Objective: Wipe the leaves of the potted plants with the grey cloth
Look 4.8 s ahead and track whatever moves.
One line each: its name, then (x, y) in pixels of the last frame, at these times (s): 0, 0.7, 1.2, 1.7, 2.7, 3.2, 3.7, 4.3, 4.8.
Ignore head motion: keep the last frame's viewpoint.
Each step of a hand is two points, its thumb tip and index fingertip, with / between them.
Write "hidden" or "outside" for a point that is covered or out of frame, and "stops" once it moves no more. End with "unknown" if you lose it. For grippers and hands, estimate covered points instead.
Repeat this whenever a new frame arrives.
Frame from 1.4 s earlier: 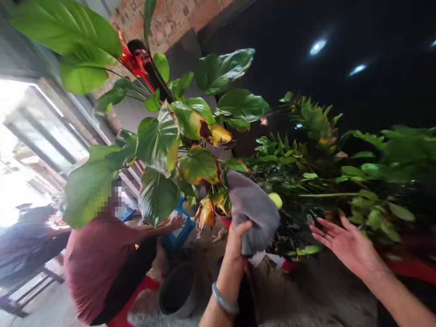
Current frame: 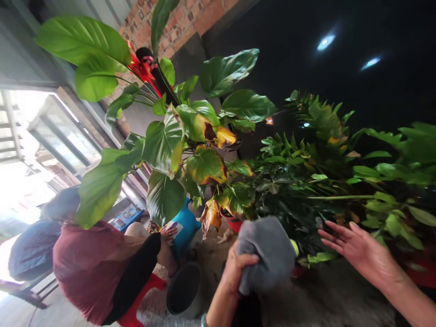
grey cloth with yellow underside: (267, 253) (234, 206) (254, 213) (279, 213) (345, 232) (342, 238) (340, 250) (326, 261) (320, 275)
left hand: (255, 254)/(254, 236) (228, 214)/(227, 208) (242, 221)/(241, 211) (267, 223)/(264, 212) (322, 229)/(321, 210) (328, 233)/(325, 217) (337, 250)/(330, 230) (312, 262)/(309, 237) (307, 276)/(302, 248)
right hand: (346, 223)/(332, 222) (343, 222)/(333, 221) (342, 223)/(333, 222) (350, 221)/(335, 221) (355, 224)/(347, 220) unknown

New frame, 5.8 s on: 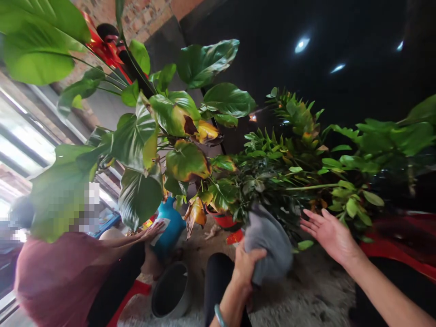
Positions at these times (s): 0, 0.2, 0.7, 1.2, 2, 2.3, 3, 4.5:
grey cloth with yellow underside: (269, 243) (246, 221) (246, 232) (258, 249) (248, 198) (299, 261) (289, 189) (308, 244)
left hand: (260, 245)/(256, 234) (241, 231)/(235, 217) (238, 240)/(233, 224) (244, 249)/(242, 238) (249, 215)/(242, 205) (287, 263)/(280, 236) (278, 196)/(272, 185) (305, 268)/(293, 242)
right hand: (318, 211)/(309, 210) (318, 212)/(309, 210) (316, 212)/(308, 211) (318, 211)/(308, 213) (315, 210)/(305, 211) (317, 211)/(306, 212) (324, 208)/(307, 209) (306, 245)/(312, 236)

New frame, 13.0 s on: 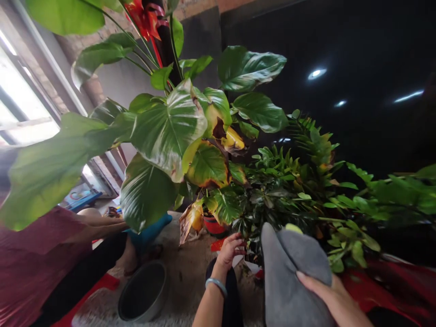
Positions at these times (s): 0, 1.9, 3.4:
grey cloth with yellow underside: (294, 275) (262, 234) (332, 288)
left hand: (244, 242)/(243, 236) (243, 241)/(242, 237) (262, 244)/(259, 244)
right hand: (298, 264)/(298, 264) (267, 237)/(267, 231) (336, 282)/(338, 282)

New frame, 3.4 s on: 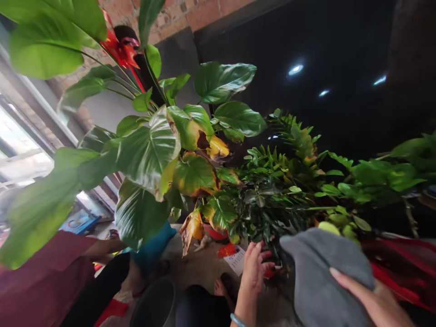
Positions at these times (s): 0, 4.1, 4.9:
grey cloth with yellow underside: (328, 275) (270, 285) (264, 270)
left hand: (260, 244)/(259, 244) (238, 257)/(250, 257) (264, 284)/(260, 284)
right hand: (331, 269)/(334, 269) (274, 265)/(275, 268) (271, 283)/(267, 276)

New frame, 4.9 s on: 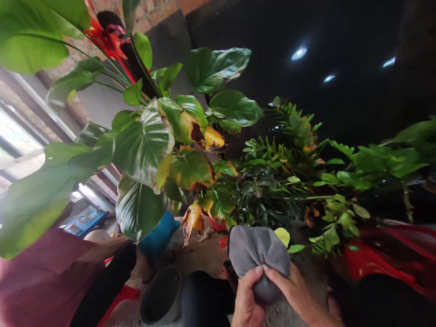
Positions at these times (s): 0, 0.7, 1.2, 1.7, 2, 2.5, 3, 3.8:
grey cloth with yellow underside: (260, 257) (256, 211) (272, 207) (274, 216) (283, 251) (294, 252) (283, 234) (264, 231)
left hand: (260, 270)/(257, 270) (253, 220)/(247, 217) (269, 214)/(262, 210) (267, 218)/(258, 211) (270, 239)/(264, 236) (281, 244)/(273, 238) (276, 235)/(269, 230) (257, 230)/(252, 223)
right hand: (267, 269)/(264, 262) (302, 218)/(298, 211) (299, 222)/(299, 223) (310, 218)/(306, 216) (306, 220)/(300, 219) (314, 218)/(299, 223) stops

